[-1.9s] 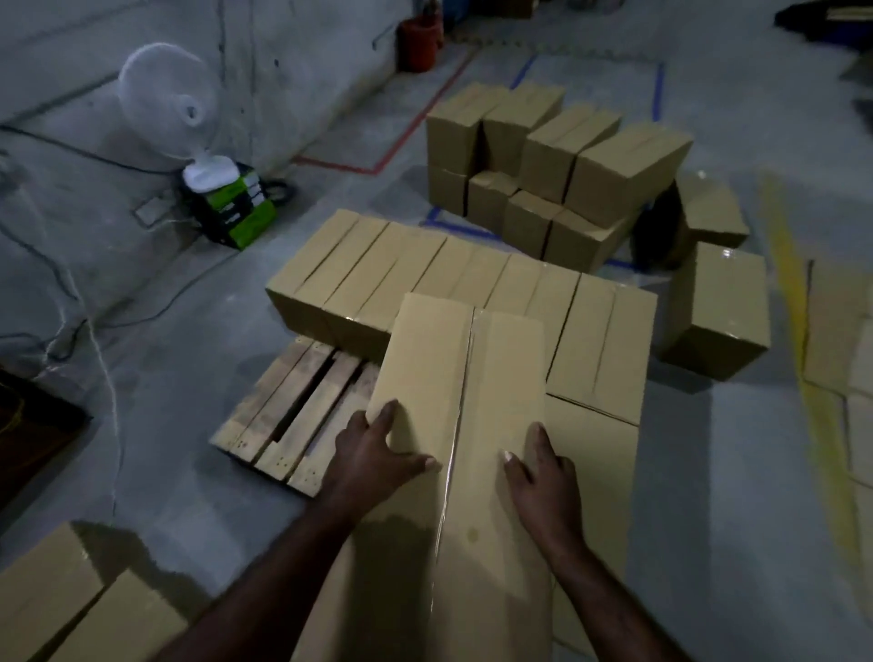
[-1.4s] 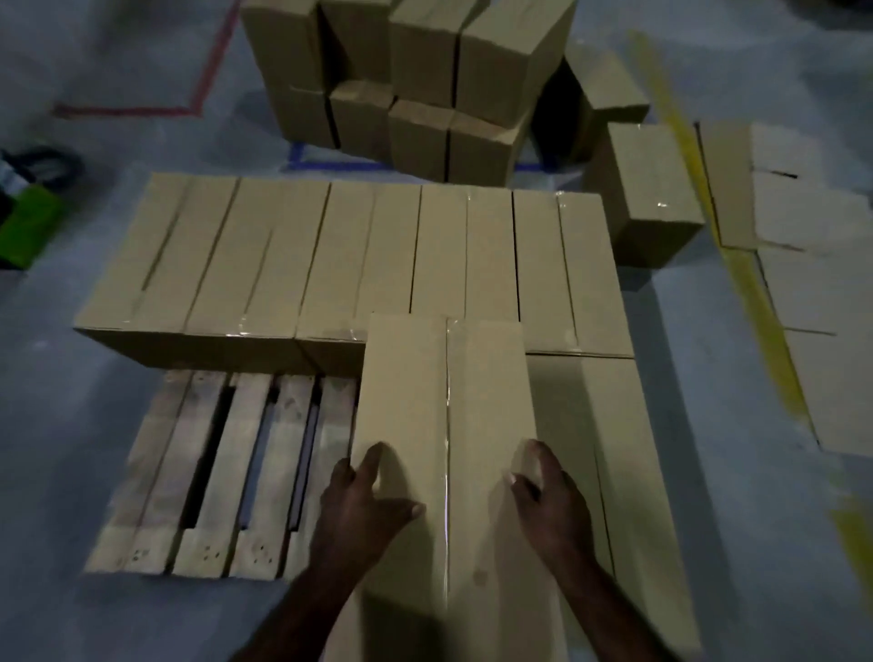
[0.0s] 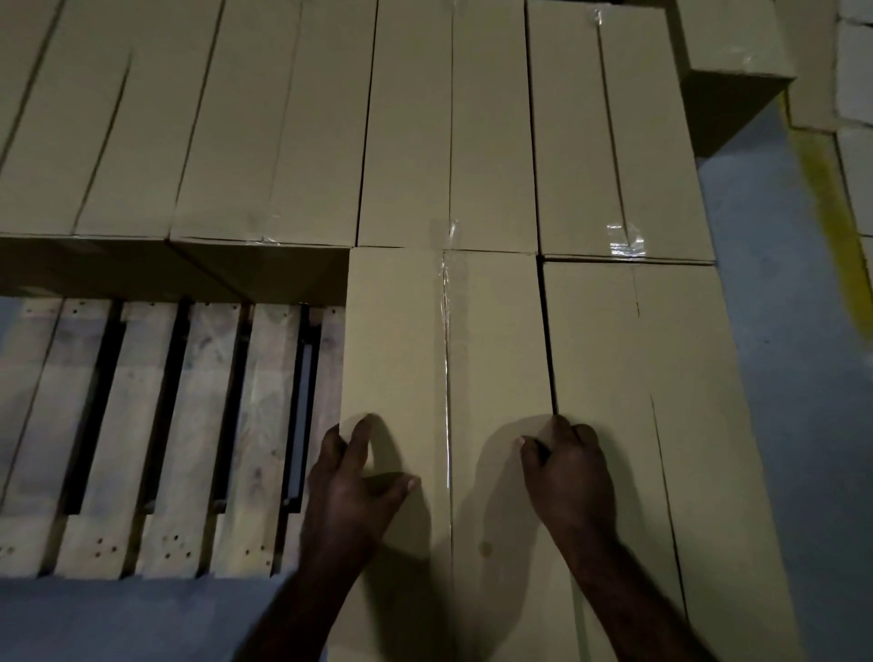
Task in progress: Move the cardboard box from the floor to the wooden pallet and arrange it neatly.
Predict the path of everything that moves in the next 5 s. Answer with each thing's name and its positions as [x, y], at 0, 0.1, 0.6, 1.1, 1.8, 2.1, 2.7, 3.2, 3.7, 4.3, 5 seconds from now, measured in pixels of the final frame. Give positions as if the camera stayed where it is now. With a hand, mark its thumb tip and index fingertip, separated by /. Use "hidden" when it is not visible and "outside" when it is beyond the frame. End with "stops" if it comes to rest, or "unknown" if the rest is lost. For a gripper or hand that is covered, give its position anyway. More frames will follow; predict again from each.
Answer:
long taped cardboard box: [450, 457] [449, 459] [452, 466] [454, 468] [468, 451] [457, 446] [460, 447] [463, 474] [454, 470] [455, 460] [449, 467]
left hand: [416, 478]/[367, 408] [415, 478]/[368, 410] [411, 468]/[346, 405] [401, 432]/[340, 392] outside/[586, 558] outside/[582, 561] [566, 656]/[583, 558] [454, 482]/[430, 422] [406, 425]/[339, 396] [402, 426]/[341, 394] [390, 445]/[337, 407]
right hand: [527, 435]/[558, 417] [527, 435]/[558, 416] [544, 439]/[559, 423] [521, 449]/[562, 405] outside outside/[583, 633] unknown

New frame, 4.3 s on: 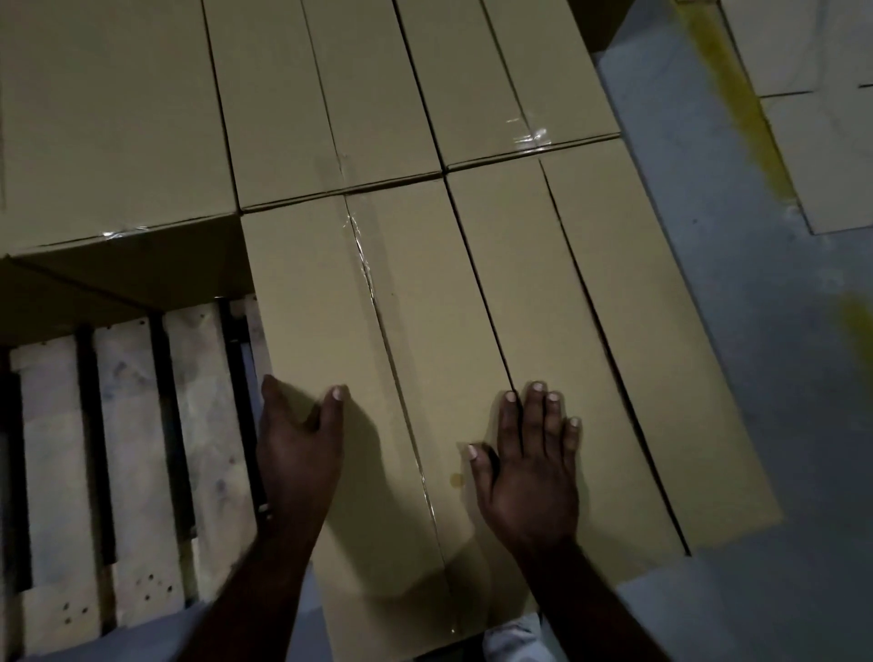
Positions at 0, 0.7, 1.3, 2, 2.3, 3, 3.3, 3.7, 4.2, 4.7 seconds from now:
long taped cardboard box: [396, 403] [391, 412] [300, 445] stops
left hand: [336, 386]/[263, 373] [328, 409]/[262, 388] outside outside outside outside unknown
right hand: [480, 444]/[516, 396] [475, 444]/[515, 393] [302, 586]/[317, 523] outside outside outside unknown

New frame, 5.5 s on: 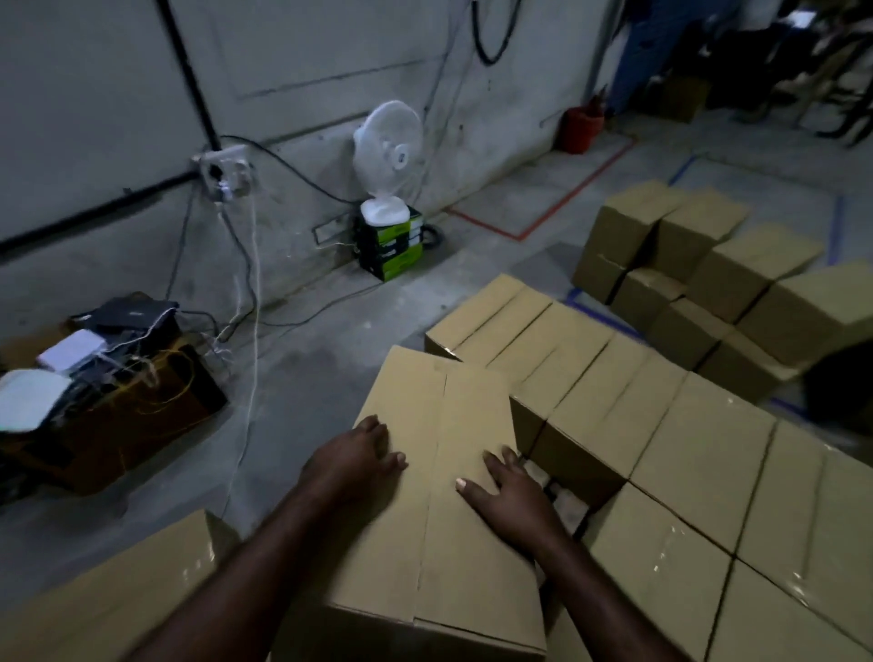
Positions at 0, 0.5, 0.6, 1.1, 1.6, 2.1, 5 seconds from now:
long taped cardboard box: [431, 491] [465, 456] [475, 461] [527, 502] [519, 537] [525, 552] [503, 503]
left hand: [406, 452]/[386, 423] [443, 401]/[445, 376] [454, 404]/[453, 384] [494, 480]/[490, 445] [492, 504]/[496, 488] [503, 521]/[501, 501] unknown
right hand: [459, 479]/[486, 448] [481, 441]/[521, 438] [490, 449]/[528, 446] [564, 519]/[582, 518] [567, 542]/[585, 539] [571, 558]/[585, 557] unknown

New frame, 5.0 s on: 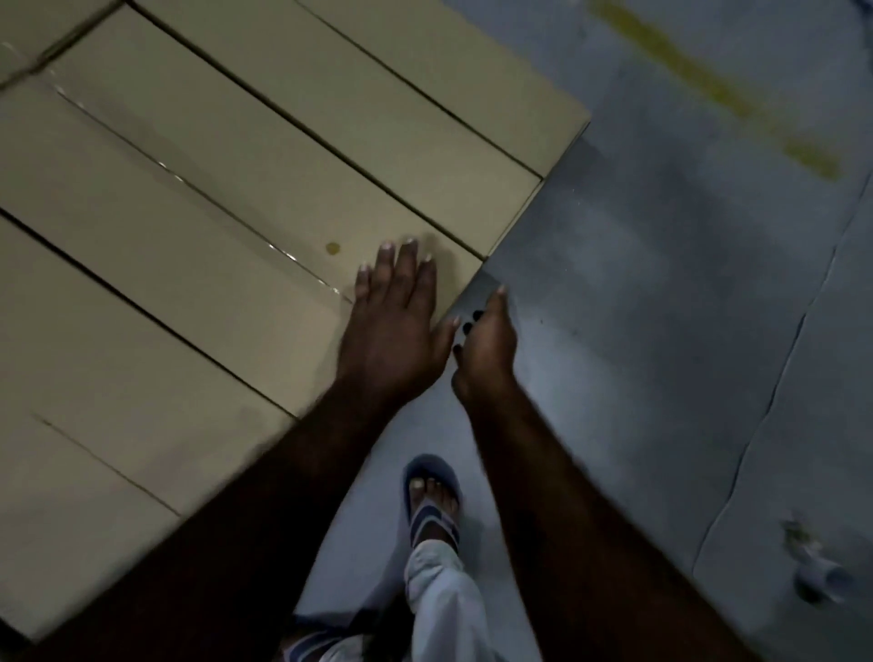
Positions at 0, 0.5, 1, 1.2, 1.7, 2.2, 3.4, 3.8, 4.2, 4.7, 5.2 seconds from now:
long taped cardboard box: [102, 423] [102, 423] [102, 423] [102, 423] [84, 415] outside stops

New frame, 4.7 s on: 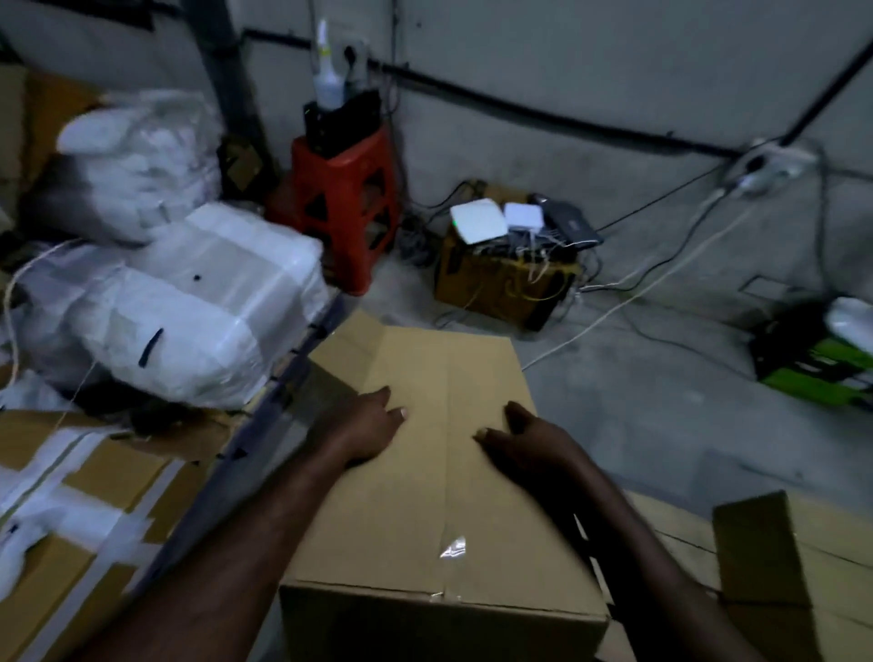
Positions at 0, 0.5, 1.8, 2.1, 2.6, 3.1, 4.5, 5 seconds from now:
long taped cardboard box: [446, 464] [545, 454] outside outside [828, 621] [739, 629] [711, 628] [718, 630]
left hand: [406, 402]/[386, 383] [530, 382]/[522, 345] outside outside [771, 579]/[812, 565] [695, 590]/[740, 573] [746, 608]/[754, 605] [721, 601]/[720, 596]
right hand: [476, 429]/[509, 401] [603, 444]/[662, 439] outside outside outside outside [640, 635]/outside [610, 657]/outside

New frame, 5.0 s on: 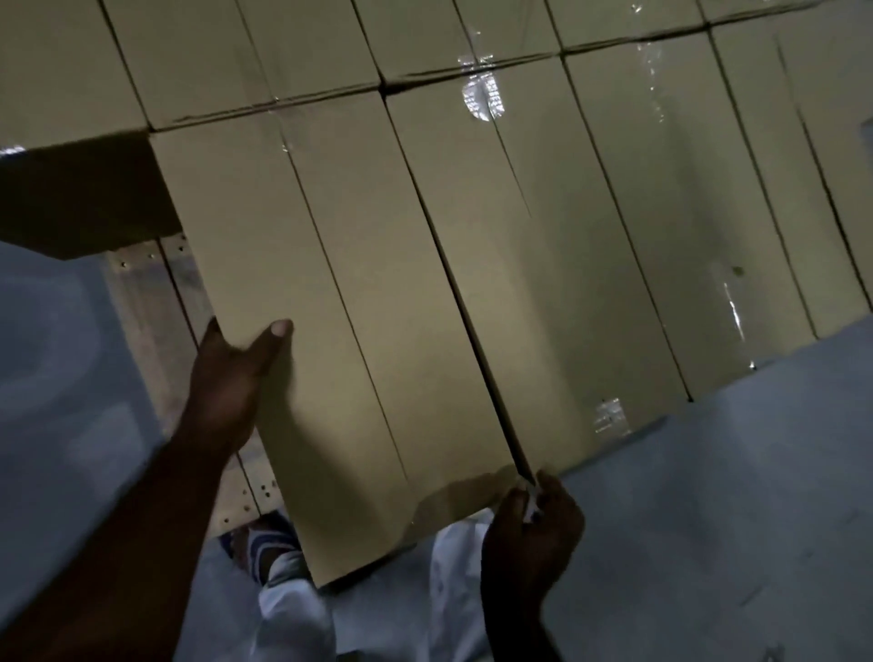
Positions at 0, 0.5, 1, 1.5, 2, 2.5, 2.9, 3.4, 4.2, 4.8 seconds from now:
left hand: [283, 321]/[263, 303] [293, 340]/[280, 324] [220, 183]/[225, 200] [215, 183]/[195, 154] [217, 183]/[189, 145] [232, 187]/[158, 155] [298, 295]/[232, 264] [208, 537]/[169, 537] outside outside
right hand: [521, 486]/[530, 475] [492, 482]/[499, 476] [384, 313]/[423, 265] [372, 281]/[419, 235] [373, 282]/[421, 236] [373, 282]/[420, 235] [387, 279]/[427, 230] [284, 391]/[297, 340] outside outside

